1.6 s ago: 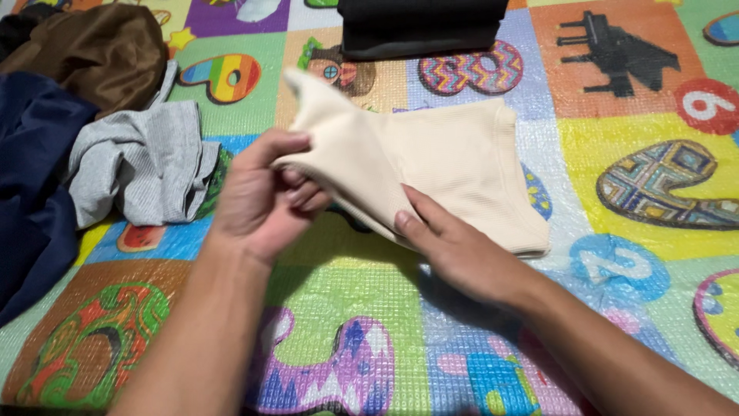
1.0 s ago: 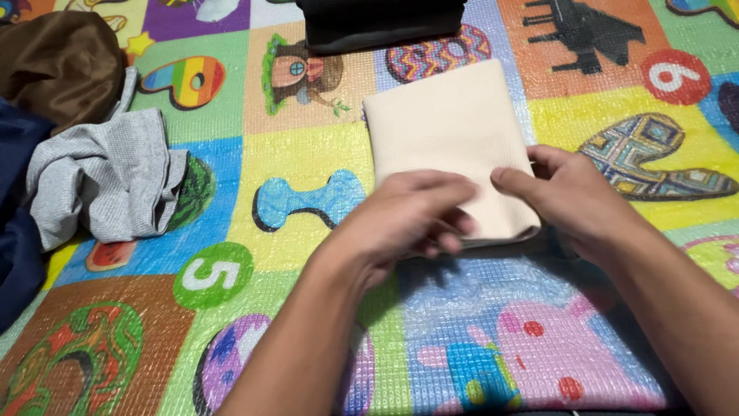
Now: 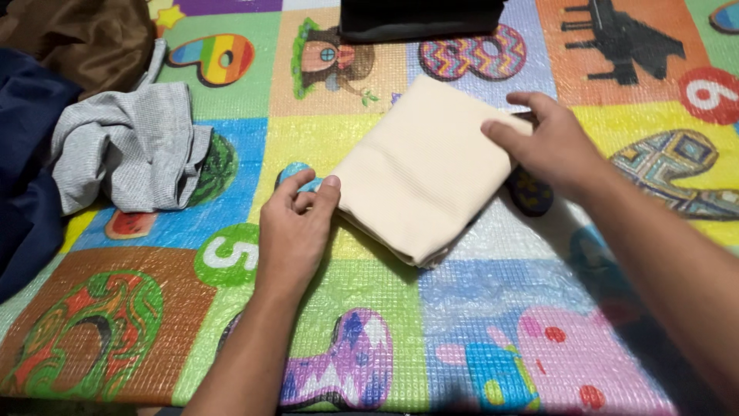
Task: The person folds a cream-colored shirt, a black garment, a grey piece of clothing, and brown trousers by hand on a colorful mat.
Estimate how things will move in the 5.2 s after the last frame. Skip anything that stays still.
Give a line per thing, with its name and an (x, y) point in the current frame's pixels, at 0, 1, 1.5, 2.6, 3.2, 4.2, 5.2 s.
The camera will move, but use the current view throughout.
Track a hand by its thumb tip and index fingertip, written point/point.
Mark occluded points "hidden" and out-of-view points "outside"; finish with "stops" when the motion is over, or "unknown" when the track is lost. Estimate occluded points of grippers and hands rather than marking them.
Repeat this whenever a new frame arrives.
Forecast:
cream waffle-knit garment: (425, 169) (411, 181) stops
left hand: (336, 181)/(312, 176) (341, 199)/(339, 197) (327, 137)/(365, 149) (331, 161)/(358, 157) (329, 160)/(344, 150) (310, 153)/(338, 147) (325, 153)/(353, 152)
right hand: (487, 124)/(507, 103) (418, 188)/(440, 141) (419, 188)/(440, 143) unknown

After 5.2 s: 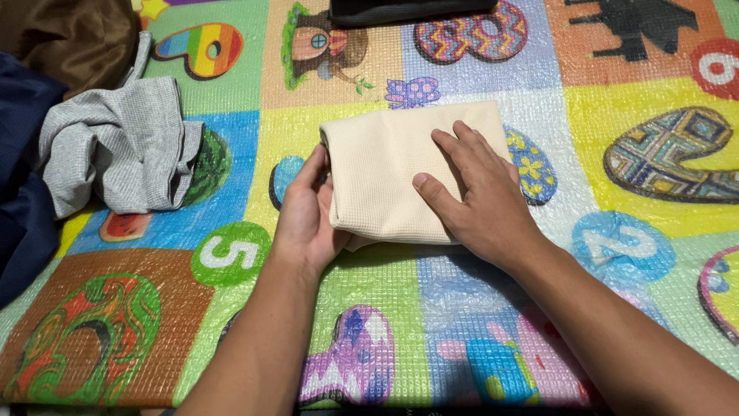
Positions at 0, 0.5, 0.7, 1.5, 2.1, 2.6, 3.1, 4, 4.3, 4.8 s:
left hand: (319, 148)/(348, 145) (332, 150)/(357, 146) (329, 148)/(359, 145) (329, 149)/(334, 141) (312, 143)/(336, 134) (310, 138)/(351, 145) (330, 144)/(356, 148) (313, 138)/(345, 149) (334, 147)/(364, 153) (348, 159)/(364, 164)

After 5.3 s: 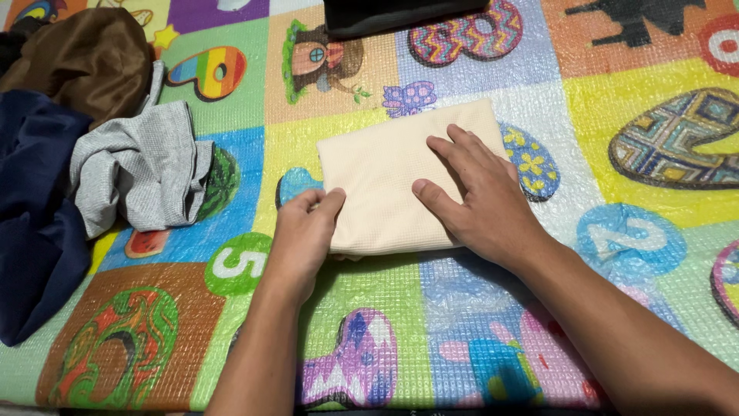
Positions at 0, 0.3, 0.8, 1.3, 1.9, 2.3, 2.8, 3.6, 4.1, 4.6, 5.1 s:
cream waffle-knit garment: (411, 179) (409, 179) (409, 176) (409, 178) (412, 181) (416, 180) (412, 185) (423, 197) (424, 192) (429, 195) (431, 196)
left hand: (338, 188)/(346, 200) (347, 166)/(341, 193) (341, 149)/(331, 188) (339, 150)/(335, 185) (340, 181)/(334, 200) (344, 183)/(350, 197) (345, 188)/(338, 227) (347, 153)/(329, 163) (345, 149)/(335, 165) (356, 160)/(346, 167) (360, 164)/(347, 168)
right hand: (417, 189)/(435, 143) (417, 188)/(434, 142) (418, 187)/(436, 141) (418, 188)/(436, 142) (420, 191)/(438, 144) (422, 189)/(440, 141) (426, 187)/(440, 145) (490, 208)/(506, 178) (491, 205)/(499, 183) stops

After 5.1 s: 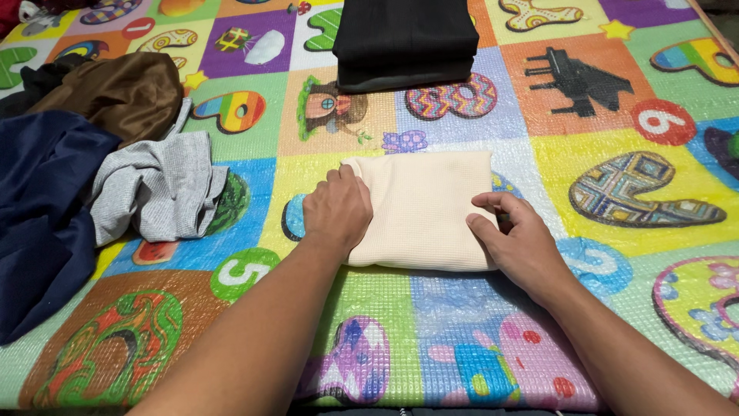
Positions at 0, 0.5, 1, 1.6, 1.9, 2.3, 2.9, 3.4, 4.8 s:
cream waffle-knit garment: (418, 210) (412, 210) (409, 205) (411, 196) (411, 202) (400, 184) (403, 178) (401, 197) (406, 188)
left hand: (359, 182)/(346, 185) (346, 182)/(334, 187) (343, 180)/(335, 188) (350, 209)/(325, 216) (346, 205)/(337, 210) (312, 160)/(312, 163) (328, 187)/(322, 195) (330, 205)/(319, 206) (328, 189)/(322, 212)
right hand: (471, 219)/(474, 206) (468, 217)/(472, 205) (467, 212)/(471, 200) (479, 220)/(489, 223) (481, 210)/(484, 229) (536, 129)/(521, 145) (476, 184)/(480, 192) (469, 197)/(473, 200) (474, 162)/(487, 176)

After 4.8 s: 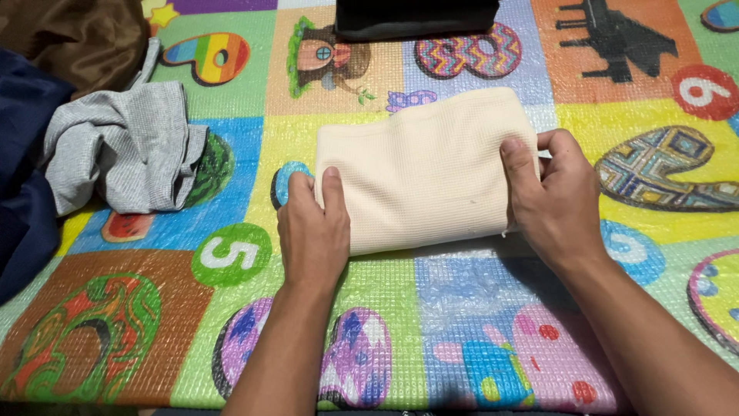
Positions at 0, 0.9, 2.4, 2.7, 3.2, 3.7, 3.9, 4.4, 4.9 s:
cream waffle-knit garment: (423, 173) (417, 179) (425, 180) (425, 179) (438, 172) (455, 140) (463, 74) outside outside
left hand: (332, 171)/(324, 196) (335, 192)/(311, 181) (367, 148)/(364, 138) (333, 199)/(314, 201) (356, 172)/(362, 195) (357, 162)/(374, 184) (337, 135)/(354, 165) (319, 92)/(335, 116) (314, 80)/(328, 103)
right hand: (507, 146)/(518, 161) (386, 200)/(400, 156) (469, 183)/(480, 151) (498, 185)/(500, 198) (452, 202)/(418, 244) (491, 129)/(457, 139) (507, 63)/(471, 68) outside outside

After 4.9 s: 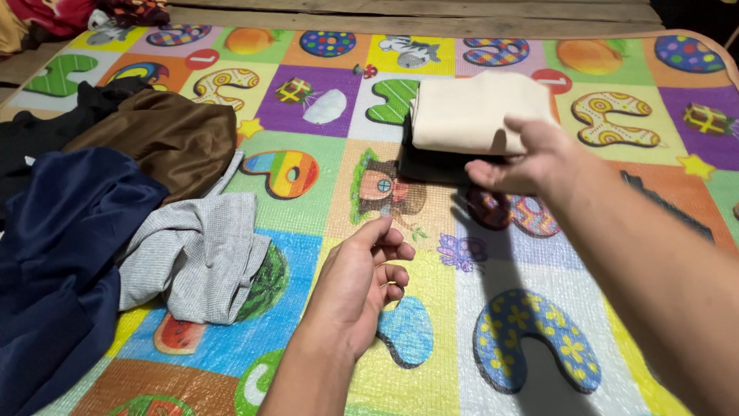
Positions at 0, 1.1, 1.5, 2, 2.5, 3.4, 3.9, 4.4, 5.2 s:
cream waffle-knit garment: (479, 113) (486, 92) stops
grey knit garment: (194, 257) (194, 257) (194, 257) (224, 235) (299, 286) (472, 344) (472, 344) (472, 344) (449, 355)
navy blue garment: (67, 266) (67, 266) (67, 266) (80, 233) (138, 273) (342, 257) stops
brown trousers: (167, 141) (167, 141) (167, 141) (167, 141) (221, 154) (197, 210) (216, 216) (456, 249) (531, 271)
left hand: (385, 220)/(395, 242) (337, 291)/(334, 285) (276, 246)/(251, 201) (211, 231)/(185, 205) (278, 266)/(265, 256) (285, 207)/(248, 172) (329, 198)/(321, 188) (571, 335)/(571, 322) (515, 394)/(479, 334)
right hand: (506, 116)/(486, 132) (506, 271)/(488, 271) (502, 269)/(485, 273) (498, 270)/(481, 275) (501, 271)/(485, 274) (510, 278)/(489, 278) (511, 284)/(504, 274) (563, 243)/(537, 230) (531, 307)/(563, 251)

